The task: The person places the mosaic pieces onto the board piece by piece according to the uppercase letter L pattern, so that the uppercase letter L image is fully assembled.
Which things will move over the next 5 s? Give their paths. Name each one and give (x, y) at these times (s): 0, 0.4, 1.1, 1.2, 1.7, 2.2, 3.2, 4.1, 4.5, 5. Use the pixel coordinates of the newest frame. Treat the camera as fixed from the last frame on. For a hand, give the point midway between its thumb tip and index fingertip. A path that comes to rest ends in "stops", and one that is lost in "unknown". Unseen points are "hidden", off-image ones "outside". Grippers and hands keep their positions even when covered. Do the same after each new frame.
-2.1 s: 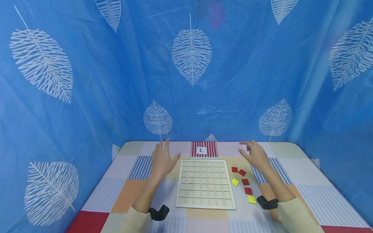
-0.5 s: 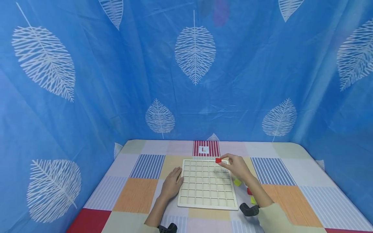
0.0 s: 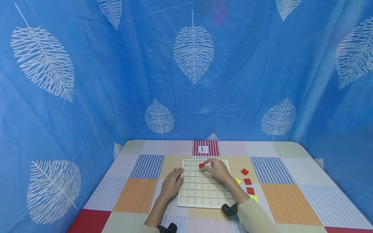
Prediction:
red square mosaic tile: (245, 172) (245, 172) (245, 172) (245, 172) (245, 172) (243, 170) (240, 168) (200, 172) stops
right hand: (204, 167) (201, 168) (200, 168) (200, 168) (202, 166) (233, 163) (244, 169) (203, 173) (201, 174) (206, 172)

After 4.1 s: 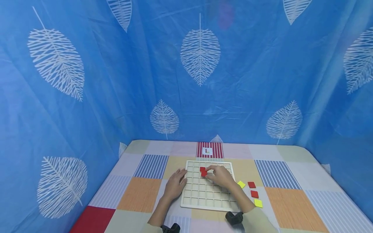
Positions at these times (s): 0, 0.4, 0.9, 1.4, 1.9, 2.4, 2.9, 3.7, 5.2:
red square mosaic tile: (252, 184) (252, 184) (252, 184) (252, 184) (251, 185) (248, 177) (221, 172) (203, 178) (202, 180)
right hand: (207, 174) (205, 176) (209, 173) (238, 172) (253, 185) (250, 179) (223, 174) (205, 180) (254, 185)

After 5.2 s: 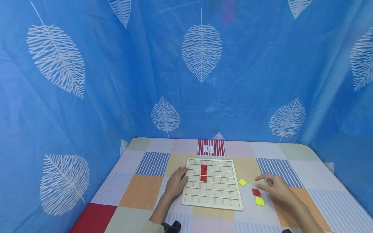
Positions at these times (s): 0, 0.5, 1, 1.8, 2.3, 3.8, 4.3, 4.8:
red square mosaic tile: (256, 192) (256, 193) (257, 190) (229, 175) (207, 182) (203, 185) stops
right hand: (257, 184) (259, 192) (259, 192) (231, 177) (210, 183) (227, 181) (243, 183) (246, 180)

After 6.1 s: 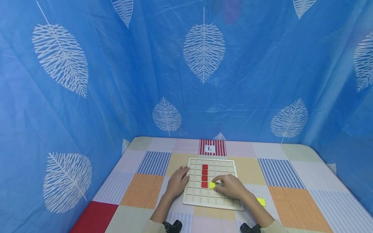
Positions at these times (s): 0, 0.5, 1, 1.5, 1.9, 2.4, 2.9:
yellow square mosaic tile: (262, 202) (262, 202) (262, 202) (262, 202) (261, 201) (260, 199) (241, 183)
right hand: (214, 186) (215, 186) (230, 182) (250, 192) (260, 201) (263, 201) (244, 185)

